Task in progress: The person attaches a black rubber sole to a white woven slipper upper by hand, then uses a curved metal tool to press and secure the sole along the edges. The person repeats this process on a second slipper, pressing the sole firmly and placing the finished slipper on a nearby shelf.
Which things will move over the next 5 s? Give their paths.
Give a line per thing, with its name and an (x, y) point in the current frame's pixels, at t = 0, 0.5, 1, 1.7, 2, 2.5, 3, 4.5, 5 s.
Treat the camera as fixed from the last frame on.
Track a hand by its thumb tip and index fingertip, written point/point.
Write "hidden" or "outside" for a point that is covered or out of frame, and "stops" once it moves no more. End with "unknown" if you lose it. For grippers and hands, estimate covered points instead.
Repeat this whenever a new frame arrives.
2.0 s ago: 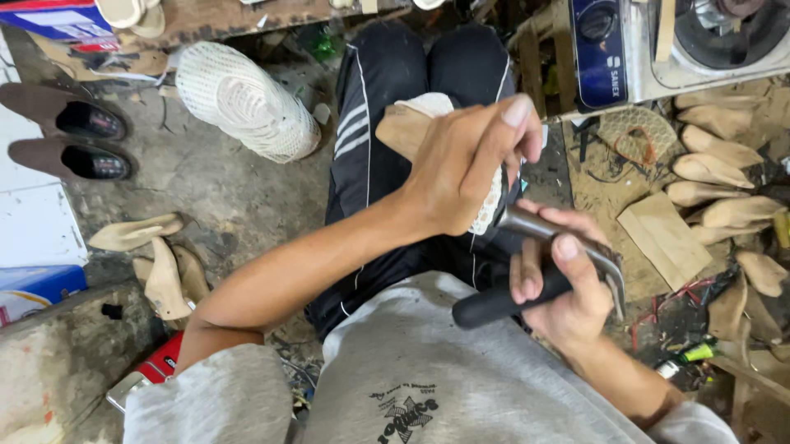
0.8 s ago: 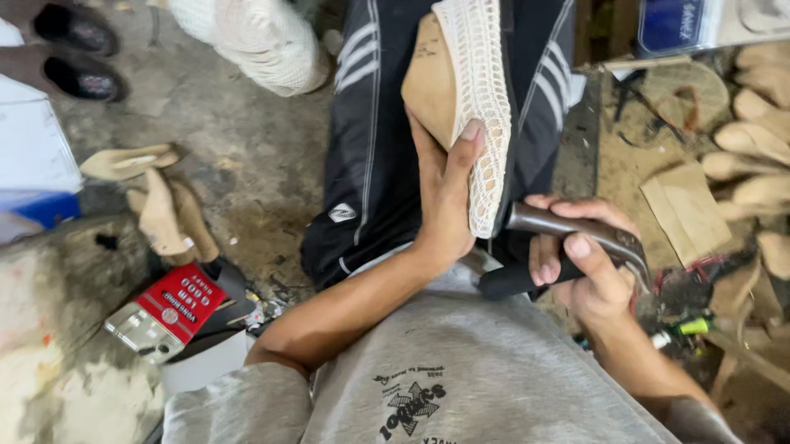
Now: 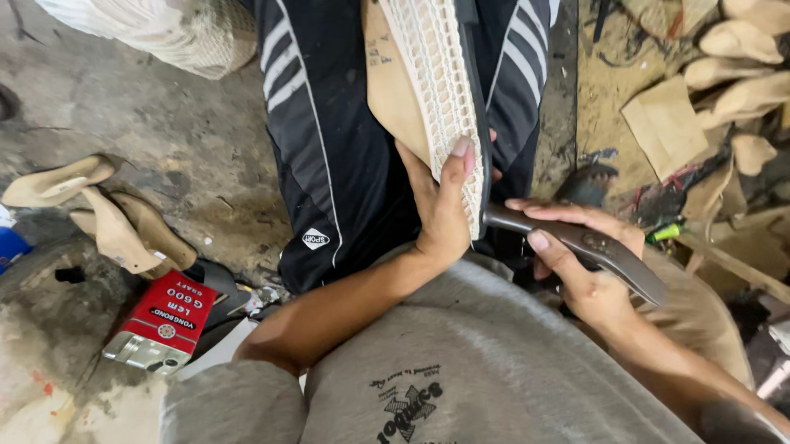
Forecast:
white woven slipper with black sole on a wooden last: (434, 86) (433, 76) (438, 76) (441, 79) (436, 74) (442, 151) (430, 154) (416, 87) (424, 96)
curved metal hammer with black handle: (574, 243) (582, 217) (583, 177) (580, 100) (577, 52) (555, 141) (557, 147) (583, 33) (585, 39)
left hand: (459, 146)/(423, 111) (467, 148)/(419, 104) (470, 159)/(410, 115) (471, 163)/(411, 121) (473, 159)/(413, 108) (428, 153)/(390, 99) (435, 63)/(441, 40) (443, 42)/(442, 14) (436, 30)/(443, 14)
right hand: (538, 232)/(528, 214) (545, 199)/(537, 180) (543, 167)/(535, 154) (534, 90)/(529, 77) (524, 46)/(522, 29) (550, 113)/(524, 100) (545, 137)/(529, 115) (556, 50)/(540, 35) (555, 48)/(540, 30)

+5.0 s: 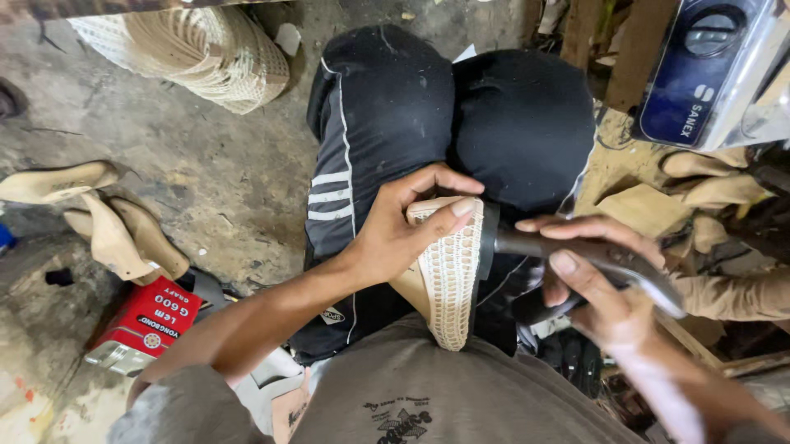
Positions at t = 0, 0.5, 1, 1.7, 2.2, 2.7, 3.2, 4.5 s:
white woven slipper with black sole on a wooden last: (451, 265) (446, 265) (454, 336) (520, 419) (506, 400) (498, 372) (455, 315) (450, 227)
curved metal hammer with black handle: (590, 259) (616, 227) (604, 318) (587, 380) (561, 376) (654, 425) (561, 367) (544, 333)
left hand: (470, 215)/(477, 196) (464, 219)/(463, 206) (467, 296)/(476, 275) (527, 412)/(524, 418) (507, 428)/(517, 435) (492, 427)/(504, 429) (409, 313)/(409, 264) (447, 269)/(444, 243)
right hand: (565, 257)/(555, 231) (560, 232)/(548, 213) (586, 316)/(571, 285) (593, 386)/(591, 352) (570, 390)/(566, 358) (585, 415)/(583, 393) (568, 372)/(549, 346) (527, 327)/(518, 309)

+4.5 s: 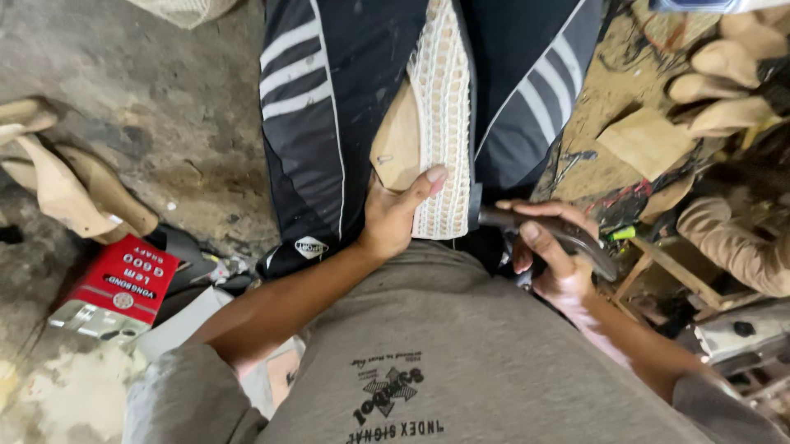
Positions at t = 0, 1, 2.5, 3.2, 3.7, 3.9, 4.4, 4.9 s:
white woven slipper with black sole on a wooden last: (434, 123) (430, 113) (438, 124) (437, 123) (444, 135) (446, 138) (443, 135) (435, 131)
curved metal hammer with black handle: (549, 232) (562, 184) (567, 156) (555, 179) (579, 162) (578, 146) (591, 132) (567, 150)
left hand: (434, 175)/(430, 146) (430, 167)/(423, 138) (439, 184)/(436, 156) (431, 191)/(430, 167) (438, 206)/(438, 176) (440, 208)/(440, 181) (440, 205)/(436, 173) (434, 197)/(432, 170)
right hand: (529, 228)/(518, 210) (521, 191)/(511, 173) (532, 142)/(523, 125) (525, 163)/(523, 143) (541, 147)/(539, 126) (544, 142)/(544, 119) (521, 107)/(525, 80) (546, 136)/(535, 114)

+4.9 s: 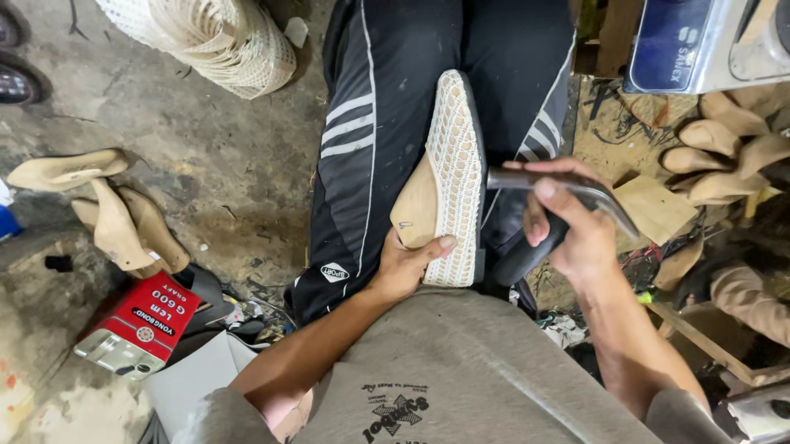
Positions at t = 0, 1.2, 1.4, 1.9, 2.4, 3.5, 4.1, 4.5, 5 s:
white woven slipper with black sole on a wooden last: (449, 185) (451, 187) (439, 177) (427, 176) (417, 179) (438, 192) (435, 171) (509, 182) (519, 207)
curved metal hammer with black handle: (562, 197) (580, 136) (581, 124) (553, 210) (539, 242) (590, 145) (579, 101) (627, 212) (616, 224)
left hand: (448, 243)/(446, 220) (448, 240)/(447, 219) (438, 226)/(437, 206) (430, 220)/(426, 193) (420, 225)/(417, 197) (438, 244)/(438, 223) (435, 221)/(427, 192) (467, 225)/(479, 174) (505, 238)/(539, 199)
right hand: (542, 185)/(532, 169) (518, 135)/(516, 117) (522, 125)/(517, 113) (503, 190)/(510, 169) (507, 209)/(511, 190) (523, 141)/(522, 122) (554, 84)/(538, 70) (655, 202)/(632, 177) (639, 219)/(615, 192)

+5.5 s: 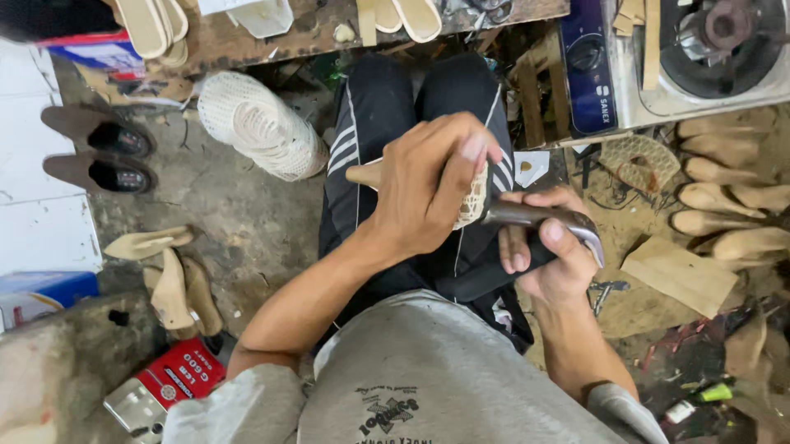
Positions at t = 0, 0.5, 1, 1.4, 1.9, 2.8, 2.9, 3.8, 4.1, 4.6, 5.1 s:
white woven slipper with black sole on a wooden last: (444, 187) (434, 197) (428, 199) (415, 200) (447, 232) (437, 95) (434, 93) (422, 100) (411, 97) (407, 92) (397, 88)
curved metal hammer with black handle: (541, 232) (558, 264) (527, 254) (577, 245) (576, 273) (699, 244) (728, 238) (555, 130) (533, 120) (504, 100) (451, 72)
left hand: (475, 148)/(485, 152) (466, 154)/(485, 182) (467, 174)/(482, 196) (474, 188)/(487, 199) (447, 232)/(446, 209) (417, 134)/(434, 55) (415, 136)/(431, 56) (356, 87)/(337, 56) (360, 90)/(337, 65) (369, 93)/(344, 68) (365, 85)/(339, 62)
right hand: (556, 229)/(539, 201) (533, 265)/(541, 232) (547, 243)/(535, 217) (541, 232)/(533, 209) (582, 263)/(566, 254) unknown

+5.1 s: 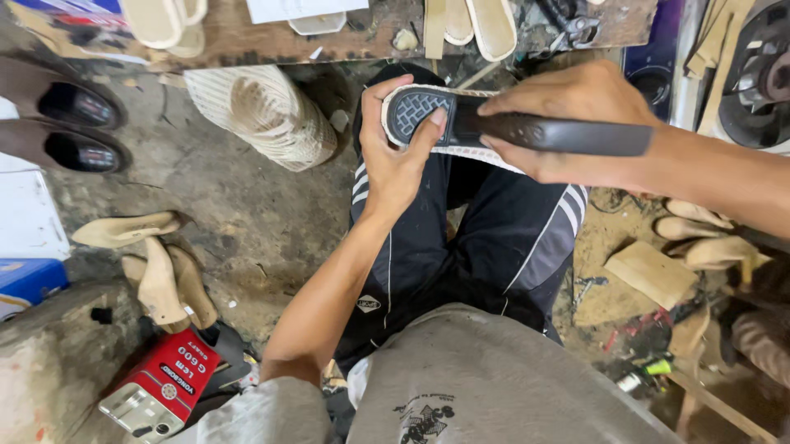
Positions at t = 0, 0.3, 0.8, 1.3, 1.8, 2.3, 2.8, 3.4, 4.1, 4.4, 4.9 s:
white woven slipper with black sole on a wooden last: (475, 126) (482, 125) (494, 126) (503, 120) (493, 127) (485, 123) (490, 118) (530, 134) (535, 130) (538, 136) (526, 163)
curved metal hammer with black handle: (555, 133) (555, 83) (533, 176) (502, 146) (552, 179) (721, 317) (590, 186) outside (563, 147) (715, 343) (532, 308)
left hand: (438, 117)/(410, 85) (434, 101)/(411, 66) (401, 85)/(413, 70) (382, 80)/(412, 67) (380, 88)/(407, 71) (409, 99)/(402, 78) (429, 111)/(408, 70) (479, 163)/(461, 91) (481, 162)/(465, 93) (482, 160)/(464, 89) (467, 185)/(450, 133)
right hand: (503, 148)/(498, 116) (487, 121)/(500, 111) (521, 208)/(532, 162) (485, 192)/(487, 170) (509, 209)/(506, 188) (628, 273)/(631, 245) (567, 213)/(567, 201) (767, 365)/outside (538, 193)/(539, 178) (624, 288)/(603, 256) (539, 303)/(540, 283)

